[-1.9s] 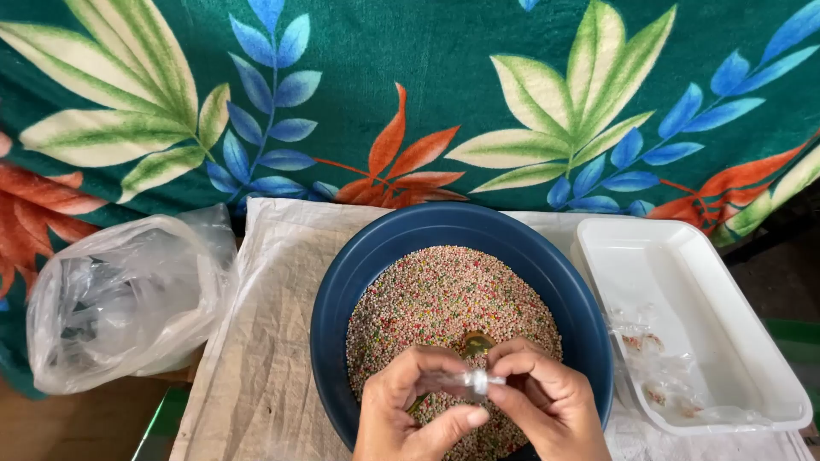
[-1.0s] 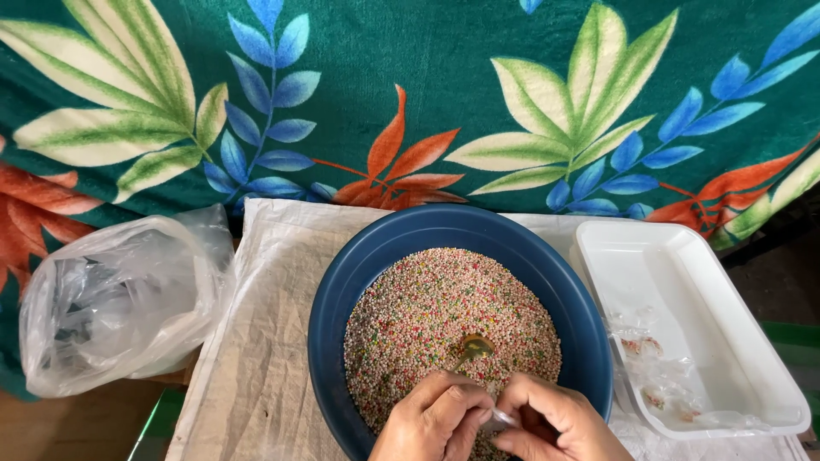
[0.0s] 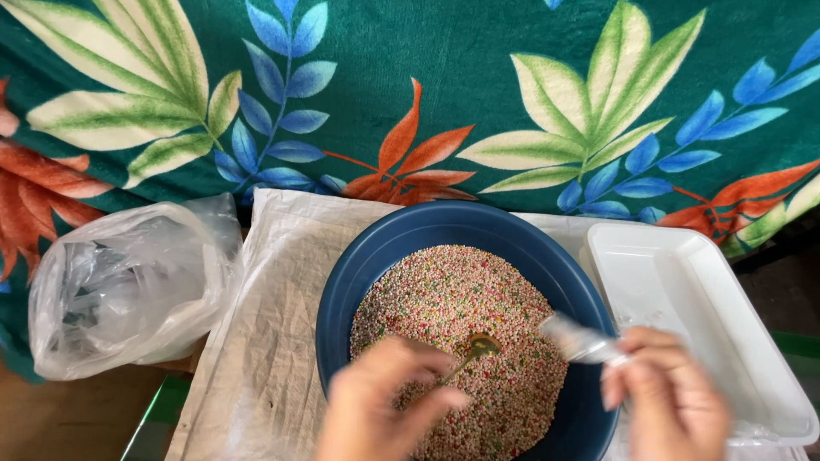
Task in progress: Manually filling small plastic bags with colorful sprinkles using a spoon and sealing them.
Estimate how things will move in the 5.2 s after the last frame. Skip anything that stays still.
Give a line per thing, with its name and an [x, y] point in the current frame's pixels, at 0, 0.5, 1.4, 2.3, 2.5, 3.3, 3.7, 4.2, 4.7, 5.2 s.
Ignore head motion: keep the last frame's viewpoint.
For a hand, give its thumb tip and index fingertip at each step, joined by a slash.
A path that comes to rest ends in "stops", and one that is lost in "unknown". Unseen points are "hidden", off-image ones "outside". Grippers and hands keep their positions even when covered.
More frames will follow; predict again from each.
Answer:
long gold spoon: [448, 374] [448, 374] [448, 374] [448, 374] [448, 374] [448, 374] [448, 374] [454, 380] [512, 340] [513, 388]
small clear plastic bag: [583, 343] [710, 378] stops
small clear plastic bag: hidden hidden [125, 244] [442, 323] [458, 365] [459, 350] [424, 361] [419, 321] [423, 340] [431, 354]
left hand: [469, 398]/[455, 361] [160, 287]/[138, 291] [118, 242]/[72, 213] [414, 324]/[406, 275] [449, 351]/[451, 313] [460, 398]/[494, 361] [424, 334]/[443, 326] [427, 344]/[410, 351] [428, 351]/[413, 345] [425, 346]/[441, 341]
right hand: [629, 364]/[621, 367] [536, 377]/[537, 366] [487, 415]/[491, 396] [510, 371]/[500, 296] [522, 314]/[516, 312] [508, 447]/[506, 458] outside/[443, 450] [422, 458]/[390, 404] [537, 349]/[516, 340] [541, 352]/[522, 342]

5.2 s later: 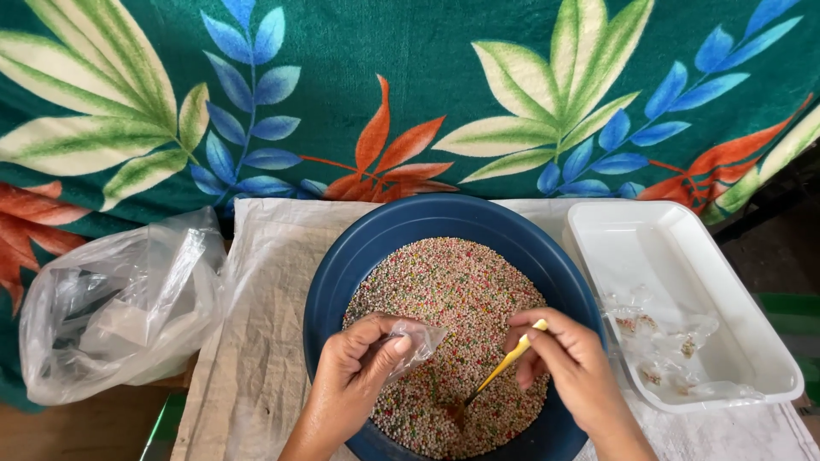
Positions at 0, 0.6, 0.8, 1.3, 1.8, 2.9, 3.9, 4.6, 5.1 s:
long gold spoon: [496, 371] [572, 280] [556, 278] [593, 297] [499, 365] [462, 400] stops
small clear plastic bag: [413, 346] [424, 340] [420, 340] [422, 331] [429, 340] [430, 333] [478, 313] [455, 306] [466, 309]
left hand: [405, 339]/[422, 332] [424, 348]/[420, 344] [422, 344]/[417, 346] [415, 325]/[434, 338] [428, 324]/[441, 328] [430, 323]/[445, 312] [453, 320]/[444, 280] [476, 301]/[463, 252] [488, 305]/[504, 314]
right hand: [525, 333]/[506, 325] [673, 249]/[662, 239] [654, 246]/[641, 233] [750, 310]/[728, 293] [538, 326]/[522, 322] [577, 381]/[546, 383] [507, 250]/[506, 258] [465, 267]/[459, 268] [480, 258]/[485, 258]

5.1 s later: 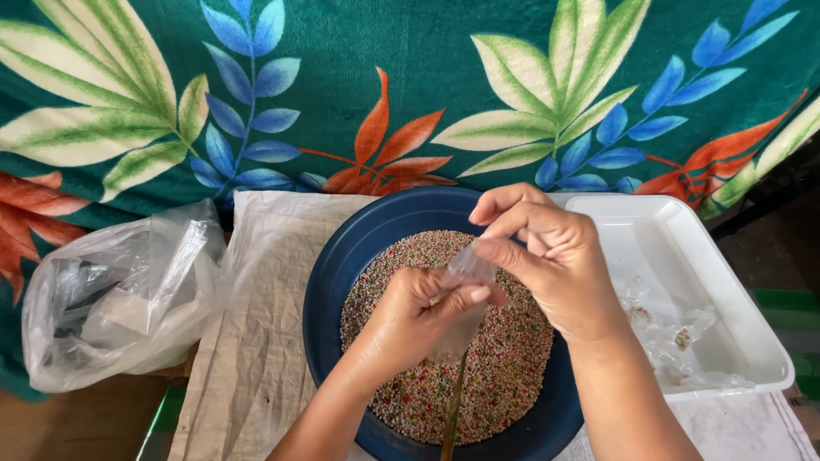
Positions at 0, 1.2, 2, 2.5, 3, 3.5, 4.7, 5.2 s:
small clear plastic bag: [464, 297] [531, 306] [534, 278] [499, 335] [488, 345] [446, 404] [457, 314] [448, 316]
left hand: [485, 294]/[501, 303] [484, 370]/[489, 411] [463, 373]/[461, 413] [428, 376]/[420, 413] [471, 360]/[449, 345] [467, 394]/[482, 391] [461, 326]/[446, 335] [461, 341]/[469, 328]
right hand: [478, 246]/[483, 246] [618, 179]/[612, 205] [484, 322]/[486, 358] [602, 261]/[607, 286] [570, 320]/[558, 354] [499, 328]/[519, 363] [462, 350]/[462, 345] [471, 340]/[466, 328]

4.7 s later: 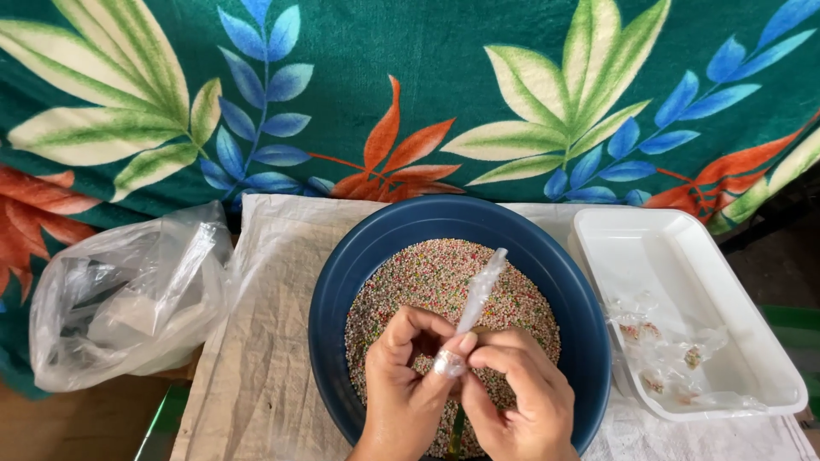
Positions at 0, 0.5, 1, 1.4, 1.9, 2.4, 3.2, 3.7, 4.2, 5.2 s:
small clear plastic bag: [466, 327] [458, 326] [458, 342] [471, 346] [468, 354] [483, 386] [458, 389] [455, 390] [460, 374] [688, 289]
left hand: [470, 338]/[455, 347] [470, 354]/[478, 340] [450, 346]/[444, 351] [477, 363]/[458, 351] [464, 372]/[453, 369] [471, 382]/[453, 381] [484, 395]/[452, 397] [484, 395]/[459, 400] [450, 360]/[444, 368] [226, 274]/[216, 259]
right hand: [471, 363]/[471, 358] [480, 352]/[475, 340] [474, 378]/[469, 378] [485, 356]/[481, 352] [487, 363]/[489, 364] [520, 385]/[516, 373] [500, 391]/[512, 385] [482, 388]/[483, 395] [481, 389]/[475, 367] [732, 300]/[736, 299]

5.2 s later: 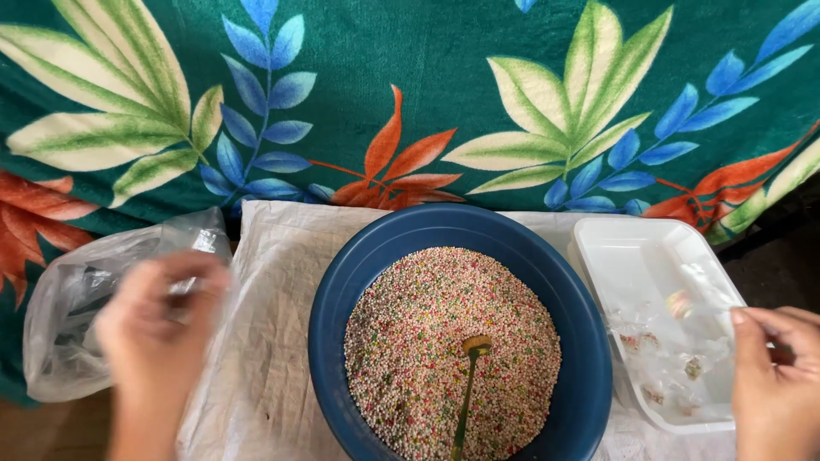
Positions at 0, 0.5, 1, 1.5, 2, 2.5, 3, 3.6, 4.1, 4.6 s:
long gold spoon: [468, 394] [468, 394] [468, 394] [468, 394] [468, 394] [468, 394] [468, 371] [439, 438] [439, 438] [463, 381]
small clear plastic bag: [692, 302] [669, 344] stops
small clear plastic bag: hidden [153, 242] [39, 227] [477, 371] [469, 366] [456, 362] [435, 342] [479, 375] [386, 339] [388, 370]
left hand: [226, 285]/[216, 270] [151, 274]/[149, 286] [100, 255]/[72, 254] [462, 389]/[487, 402] [477, 385]/[458, 354] [443, 356]/[440, 356] [430, 336]/[426, 342] [479, 396]/[468, 381] [313, 310]/[318, 309] [414, 328]/[389, 334]
right hand: [735, 313]/[739, 312] [490, 411]/[481, 381] [455, 432]/[437, 420] [485, 371]/[466, 339] [476, 351]/[507, 377] [467, 362]/[470, 374] [437, 459]/[428, 440] [520, 340]/[509, 339] [498, 397]/[501, 403] [427, 455]/[432, 444]

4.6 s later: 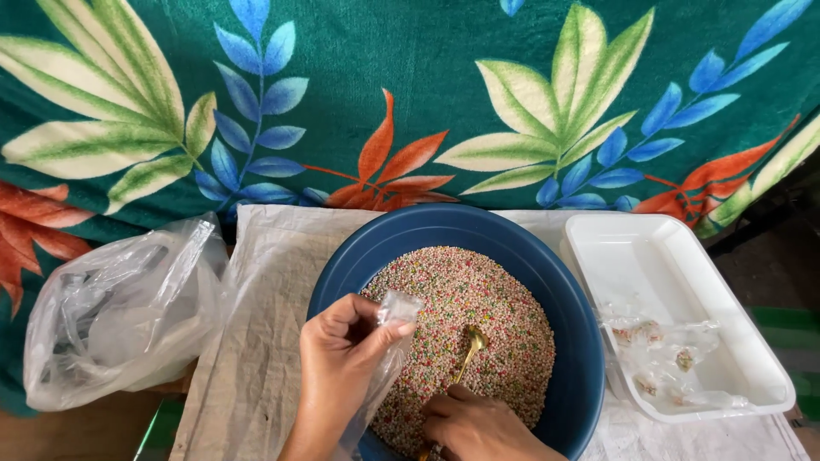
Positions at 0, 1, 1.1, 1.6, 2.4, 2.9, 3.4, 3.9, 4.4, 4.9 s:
long gold spoon: [459, 375] [490, 359] [496, 355] [578, 287] [442, 389] stops
small clear plastic bag: [384, 365] [393, 374] [391, 372] [405, 378] [413, 370] [431, 372] [429, 370] [455, 308] [450, 334] [462, 328]
left hand: [409, 323]/[385, 329] [413, 339]/[409, 325] [412, 339]/[406, 324] [428, 350]/[417, 329] [440, 328]/[434, 299] [468, 326]/[462, 298] [438, 314]/[444, 301] [431, 330]/[438, 313] [483, 347]/[487, 326] [480, 334]/[490, 335]
right hand: [425, 449]/[430, 438] [533, 329]/[523, 328] [541, 330]/[531, 327] [672, 277]/[665, 266] [504, 419]/[485, 419] [490, 325]/[490, 306] [506, 293]/[506, 303] [505, 304]/[499, 306] [477, 330]/[475, 325] [472, 320]/[471, 318]

